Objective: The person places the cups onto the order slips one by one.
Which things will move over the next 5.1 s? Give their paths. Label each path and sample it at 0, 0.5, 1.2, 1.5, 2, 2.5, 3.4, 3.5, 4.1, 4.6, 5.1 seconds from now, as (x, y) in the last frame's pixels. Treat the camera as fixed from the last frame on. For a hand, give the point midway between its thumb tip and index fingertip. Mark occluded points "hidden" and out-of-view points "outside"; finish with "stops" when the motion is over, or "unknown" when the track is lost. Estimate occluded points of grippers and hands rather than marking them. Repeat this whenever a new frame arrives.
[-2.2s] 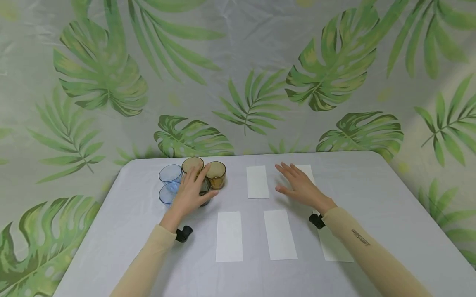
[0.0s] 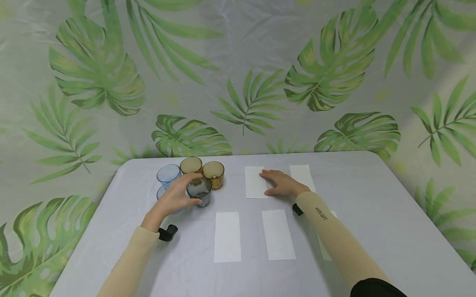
gray glass cup: (199, 191) (212, 189) (234, 185) (239, 182) (249, 178) (254, 175) (258, 174) stops
left hand: (206, 188) (218, 186) (239, 181) (244, 179) (253, 174) (258, 171) (262, 169) (262, 169) (261, 169) (255, 167) (239, 167)

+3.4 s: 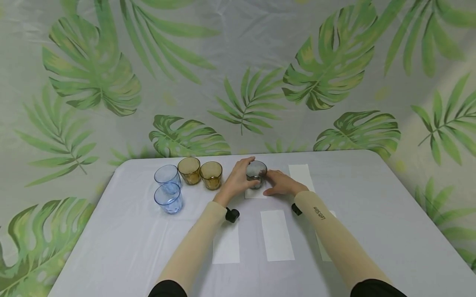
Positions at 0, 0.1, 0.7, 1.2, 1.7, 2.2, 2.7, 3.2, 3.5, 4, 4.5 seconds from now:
amber glass cup: (211, 175) (211, 175) (211, 175) (211, 175) (211, 175) (211, 175) (211, 175) (211, 176) (212, 176) (214, 178) (221, 179)
left hand: (260, 169) (260, 169) (260, 169) (254, 167) (237, 167) (220, 167) (216, 169) (217, 171) (217, 171) (219, 172) (225, 173)
right hand: (266, 182) (266, 182) (265, 182) (268, 180) (281, 176) (295, 175) (305, 177) (308, 178) stops

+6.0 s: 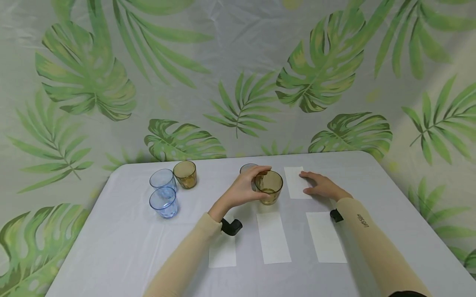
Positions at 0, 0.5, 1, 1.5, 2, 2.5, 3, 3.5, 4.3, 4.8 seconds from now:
amber glass cup: (269, 186) (281, 183) (286, 180) (290, 177) (295, 176) (301, 176) stops
left hand: (273, 181) (285, 177) (290, 175) (294, 171) (299, 170) (304, 170) (306, 169) (306, 169) (299, 174) (288, 180)

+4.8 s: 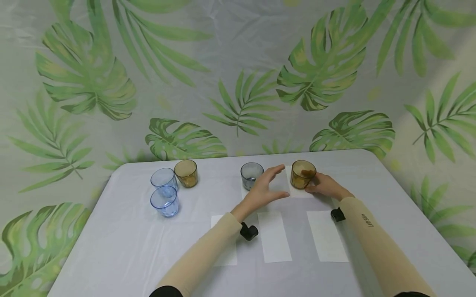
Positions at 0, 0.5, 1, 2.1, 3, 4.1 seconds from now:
left hand: (289, 179) (266, 184) (242, 188) (202, 198) (162, 201) (165, 199)
right hand: (308, 180) (312, 180) (319, 184) (328, 200) (332, 220) (332, 233)

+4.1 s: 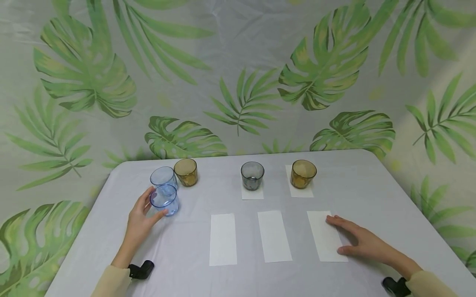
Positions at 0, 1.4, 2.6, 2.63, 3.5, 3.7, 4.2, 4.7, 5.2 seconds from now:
blue glass cup: (165, 200) (173, 202) (224, 202) (227, 202) (264, 208) (270, 208) (287, 210) (303, 214) (321, 220)
left hand: (165, 198) (175, 198) (226, 199) (228, 200) (265, 204) (270, 204) (288, 206) (302, 210) (321, 215)

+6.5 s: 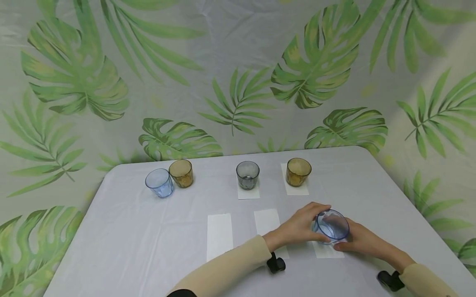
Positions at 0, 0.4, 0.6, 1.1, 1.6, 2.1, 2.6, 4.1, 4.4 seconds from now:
left hand: (331, 222) (330, 220) (330, 220) (309, 211) (272, 203) (245, 199) (226, 198) (159, 185) (155, 182)
right hand: (333, 229) (333, 229) (332, 229) (331, 228) (336, 225) (335, 219) (325, 218) (282, 223) (280, 224)

